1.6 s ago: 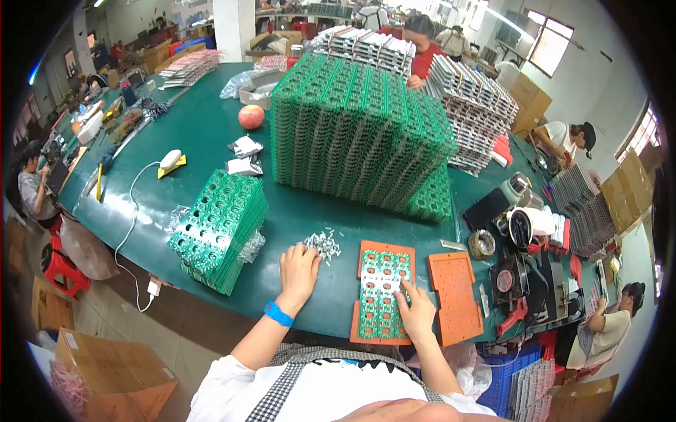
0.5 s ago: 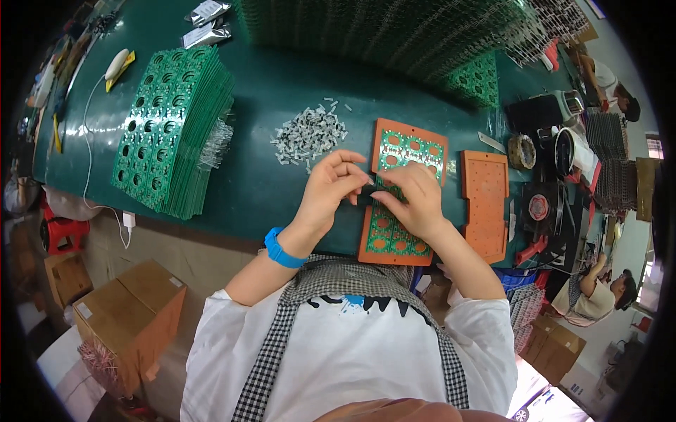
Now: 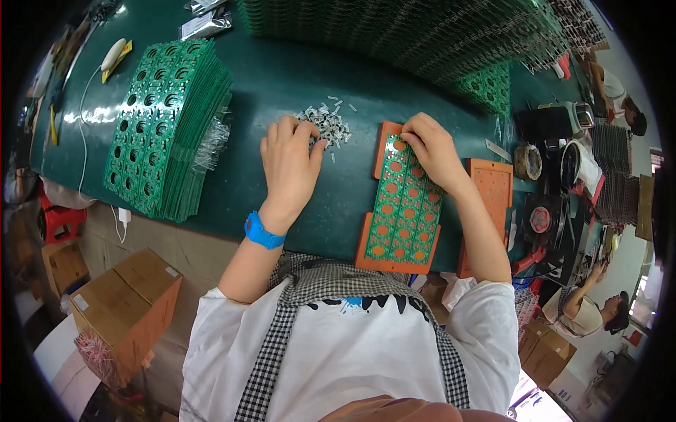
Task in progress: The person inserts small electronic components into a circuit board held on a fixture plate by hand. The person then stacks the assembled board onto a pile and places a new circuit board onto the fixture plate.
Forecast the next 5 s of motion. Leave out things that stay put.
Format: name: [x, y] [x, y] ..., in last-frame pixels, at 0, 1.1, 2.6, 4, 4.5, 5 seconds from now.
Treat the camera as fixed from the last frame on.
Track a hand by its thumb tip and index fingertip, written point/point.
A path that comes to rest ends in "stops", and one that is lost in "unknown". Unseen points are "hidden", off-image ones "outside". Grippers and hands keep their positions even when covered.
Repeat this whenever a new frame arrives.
small electronic component: hidden hidden hidden [377, 168] [396, 187] [397, 200]
left hand: [320, 144]/[315, 132] [367, 171]/[370, 159] [364, 171]/[365, 155] [373, 166]/[375, 148] [390, 193]/[403, 173] [393, 208]/[407, 182]
right hand: [407, 134]/[409, 133] [406, 156]/[408, 153] [402, 157]/[403, 153] [382, 177]/[387, 166] [398, 194]/[401, 187] [399, 201]/[403, 197]

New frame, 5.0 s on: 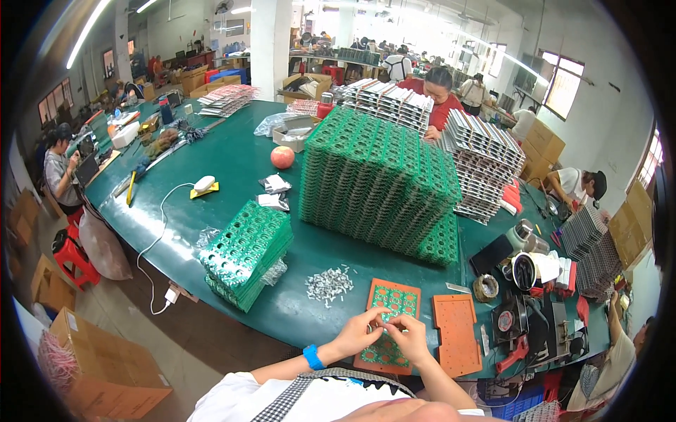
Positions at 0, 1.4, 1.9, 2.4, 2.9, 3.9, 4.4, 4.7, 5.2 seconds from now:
small electronic component: [383, 325] hidden hidden [389, 305] [383, 312] hidden hidden hidden hidden
small electronic component: hidden hidden hidden hidden hidden [375, 327] [374, 330] [373, 342] [371, 335]
left hand: [381, 330]/[389, 311] [332, 308]/[329, 289] [319, 288]/[316, 280] [330, 292]/[327, 289] [331, 295]/[334, 291] [369, 328]/[375, 316] [371, 334]/[373, 328] [369, 343]/[370, 338] [366, 338]/[366, 334]
right hand: [385, 326]/[388, 324] [364, 302]/[366, 299] [399, 294]/[397, 295] [392, 307]/[394, 305] [387, 312]/[388, 310] [379, 318]/[373, 322] [376, 328]/[375, 322] [377, 343]/[377, 338] [371, 340]/[374, 332]

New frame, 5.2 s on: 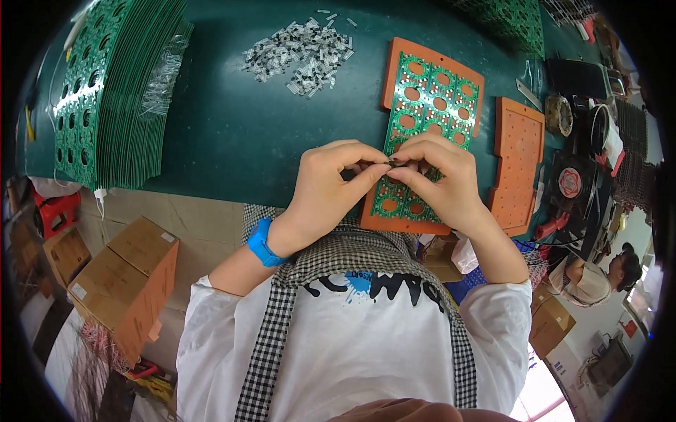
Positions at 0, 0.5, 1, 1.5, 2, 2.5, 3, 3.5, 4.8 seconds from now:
small electronic component: [392, 162] [411, 139] [409, 136] hidden hidden hidden hidden hidden hidden
small electronic component: hidden [381, 163] [383, 162] [396, 179] [405, 163] [403, 164] [403, 163] [404, 162] hidden
left hand: [382, 168]/[383, 159] [376, 167]/[373, 158] [373, 167]/[379, 157] [383, 182]/[384, 172] [366, 165]/[364, 159] [365, 165]/[366, 156] [366, 165]/[370, 152] [366, 168]/[371, 140] [339, 113]/[332, 77]
right hand: [392, 173]/[398, 158] [418, 145]/[420, 139] [416, 139]/[419, 134] [402, 182]/[402, 162] [413, 166]/[415, 161] [409, 165]/[413, 160] [407, 165]/[413, 160] [411, 162]/[414, 158] [407, 194]/[407, 188]

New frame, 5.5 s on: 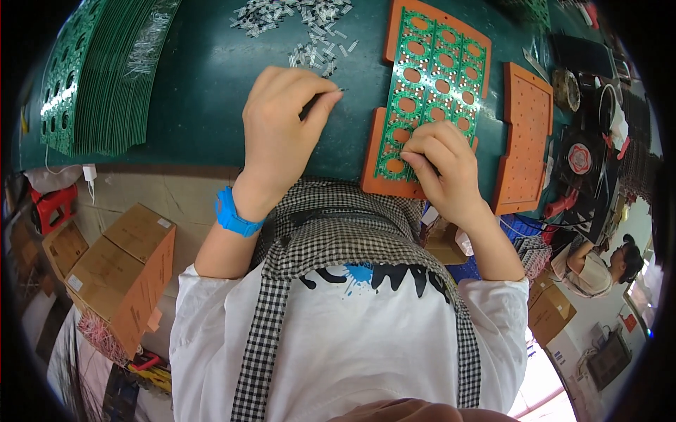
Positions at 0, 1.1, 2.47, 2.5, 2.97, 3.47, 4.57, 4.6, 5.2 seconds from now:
small electronic component: [342, 90] [432, 156] hidden hidden hidden hidden hidden hidden hidden
small electronic component: hidden hidden [369, 108] [368, 108] [378, 123] [413, 143] [413, 143] [413, 143] [443, 74]
left hand: [330, 93]/[327, 85] [357, 111]/[364, 103] [365, 109]/[374, 98] [362, 106]/[372, 94] [373, 116]/[384, 97] [405, 140]/[415, 124] [404, 131]/[409, 106] [406, 134]/[412, 109] [319, 111]/[315, 101]
right hand: [407, 156]/[412, 152] [438, 158]/[440, 154] [444, 136]/[447, 133] [443, 135]/[447, 132] [439, 142]/[441, 130] [448, 132]/[451, 124] [424, 152]/[427, 132] [421, 158]/[425, 141] [448, 76]/[454, 71]

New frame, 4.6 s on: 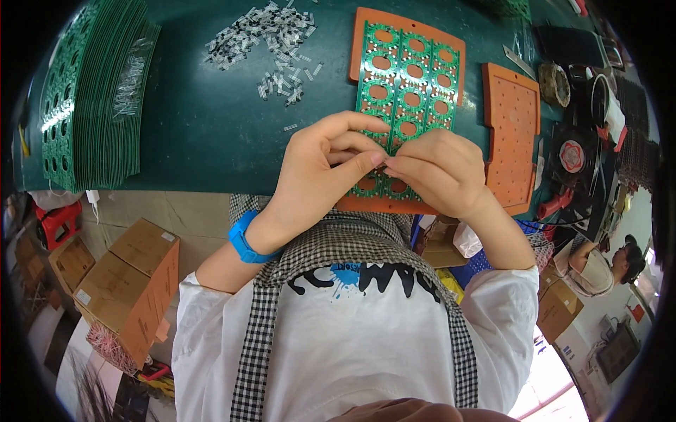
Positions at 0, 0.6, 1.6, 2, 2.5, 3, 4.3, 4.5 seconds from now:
small electronic component: [384, 160] [417, 85] hidden hidden hidden hidden hidden hidden
small electronic component: hidden hidden hidden hidden [347, 95] [382, 104] [428, 37] [424, 37]
small electronic component: hidden hidden hidden hidden hidden hidden [361, 101] [339, 84]
left hand: [376, 152]/[382, 126] [295, 134]/[290, 125] [306, 95]/[295, 77] [293, 92]/[292, 79] [340, 99]/[342, 75] [366, 117]/[366, 82] [349, 103]/[361, 93] [335, 89]/[342, 86]
right hand: [395, 174]/[394, 158] [423, 86]/[428, 81] [428, 57]/[435, 53] [420, 58]/[429, 53] [408, 78]/[419, 62] [391, 100]/[392, 92] [432, 43]/[436, 42] [428, 36]/[432, 33]

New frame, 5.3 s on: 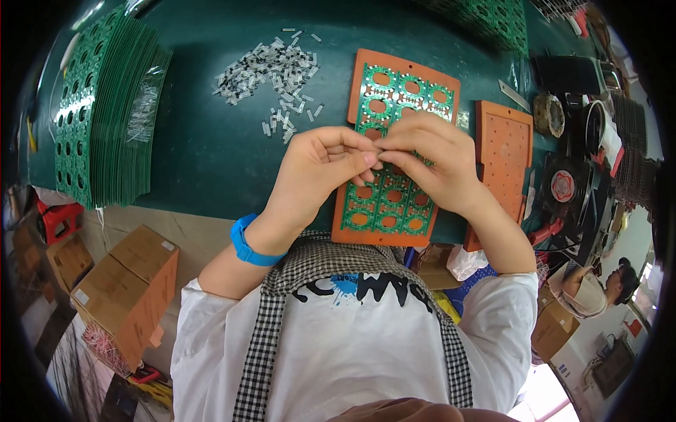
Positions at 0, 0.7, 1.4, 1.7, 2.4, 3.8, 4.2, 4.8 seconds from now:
small electronic component: [378, 153] [444, 85] hidden hidden hidden hidden hidden hidden
small electronic component: hidden hidden [366, 174] [447, 114] [443, 107] [442, 106] hidden hidden
small electronic component: hidden hidden hidden hidden hidden [359, 154] [379, 167] [436, 134]
left hand: [368, 156]/[375, 149] [321, 128]/[332, 102] [372, 151]/[380, 106] [334, 132]/[326, 110] [316, 117]/[314, 113] [351, 155]/[354, 136] [371, 169]/[372, 143] [303, 116]/[292, 108]
right hand: [388, 159]/[387, 139] [450, 86]/[451, 83] [374, 179]/[375, 165] [449, 119]/[449, 114] [449, 110]/[452, 108] [446, 110]/[448, 107] [434, 136]/[438, 116] [440, 135]/[445, 132]

